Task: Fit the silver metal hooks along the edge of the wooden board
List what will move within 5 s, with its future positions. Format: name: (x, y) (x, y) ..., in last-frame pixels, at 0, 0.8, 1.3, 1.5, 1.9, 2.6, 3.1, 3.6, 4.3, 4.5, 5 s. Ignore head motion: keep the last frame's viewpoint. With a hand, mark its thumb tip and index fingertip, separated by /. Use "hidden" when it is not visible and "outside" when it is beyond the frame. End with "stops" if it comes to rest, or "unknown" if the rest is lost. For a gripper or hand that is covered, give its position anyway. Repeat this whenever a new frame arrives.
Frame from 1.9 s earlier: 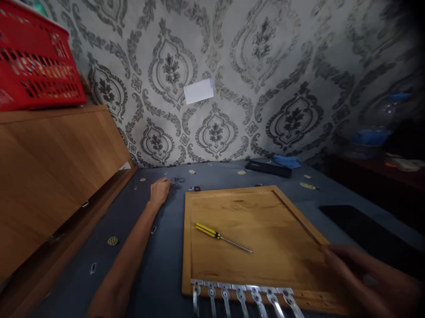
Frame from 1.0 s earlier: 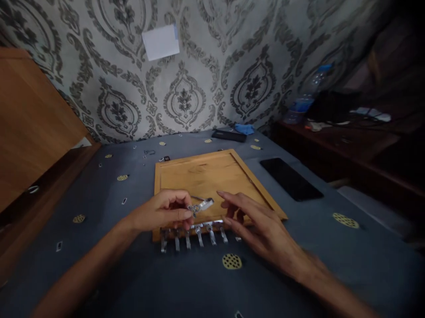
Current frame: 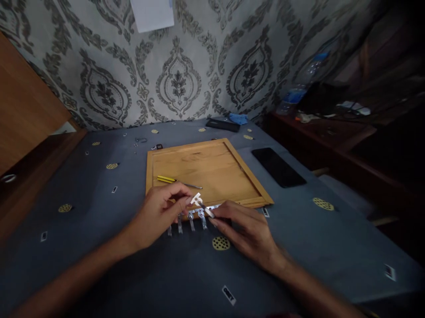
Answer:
silver metal hook: (201, 205) (251, 227) (241, 211) (240, 210) stops
left hand: (192, 199)/(195, 203) (223, 217)/(251, 217) (219, 199)/(233, 206) (220, 199)/(232, 206) (221, 198)/(232, 210) (219, 200)/(228, 211) (223, 201)/(231, 207) (237, 221)/(233, 214) (233, 221)/(231, 214) (236, 222)/(231, 215) (242, 221)/(234, 214)
right hand: (212, 219)/(209, 218) (255, 247)/(254, 250) (245, 222)/(245, 229) (244, 222)/(244, 229) (243, 221)/(242, 227) stops

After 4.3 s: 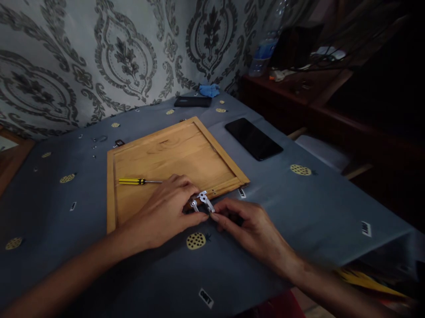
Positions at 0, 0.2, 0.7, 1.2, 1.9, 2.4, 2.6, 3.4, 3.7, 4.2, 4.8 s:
left hand: (204, 213)/(201, 206) (206, 214)/(201, 206) (212, 212)/(204, 205) (210, 206)/(202, 205) (210, 206)/(204, 203) (209, 207)/(203, 205) stops
right hand: (211, 213)/(210, 219) (212, 213)/(210, 219) (212, 213)/(211, 219) (212, 213)/(210, 219) (211, 213)/(212, 221) (212, 213)/(212, 222) (212, 213)/(211, 220) (226, 207)/(208, 199) stops

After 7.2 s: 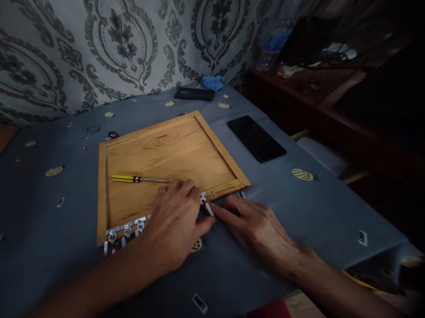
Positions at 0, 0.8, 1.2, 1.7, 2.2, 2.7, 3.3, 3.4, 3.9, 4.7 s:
left hand: (208, 214)/(200, 206) (206, 214)/(200, 205) (206, 213)/(200, 207) (207, 212)/(200, 205) (203, 221)/(200, 206) (202, 219)/(202, 206) (162, 214)/(164, 202) (161, 217)/(165, 206) (199, 226)/(205, 193) (200, 222)/(206, 188)
right hand: (223, 212)/(206, 206) (224, 217)/(204, 210) (223, 215)/(202, 209) (223, 215)/(204, 210) (229, 213)/(204, 212) (226, 213)/(204, 213) (223, 220)/(204, 212) (218, 224)/(204, 213) (215, 219)/(203, 212) (215, 218)/(202, 212)

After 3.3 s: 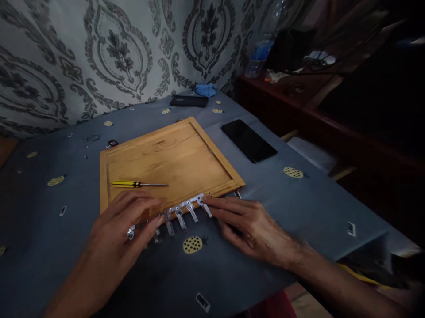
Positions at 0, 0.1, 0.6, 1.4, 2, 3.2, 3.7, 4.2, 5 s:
left hand: (162, 215)/(164, 204) (162, 218)/(165, 207) (198, 226)/(202, 194) (199, 222)/(203, 190) (199, 221)/(204, 191) (201, 210)/(198, 184) (202, 213)/(200, 184) (203, 214)/(198, 189) (202, 214)/(198, 189)
right hand: (220, 219)/(202, 213) (216, 223)/(203, 213) (213, 218)/(201, 212) stops

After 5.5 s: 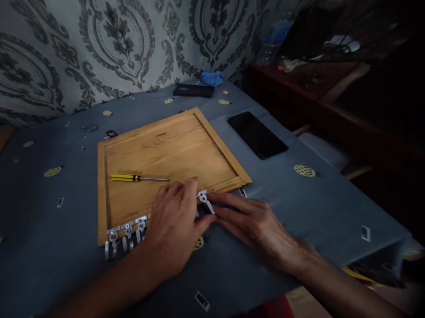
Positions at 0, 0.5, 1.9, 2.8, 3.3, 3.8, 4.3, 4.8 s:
left hand: (203, 212)/(200, 187) (204, 211)/(200, 190) (205, 211)/(202, 192) (206, 211)/(202, 195) stops

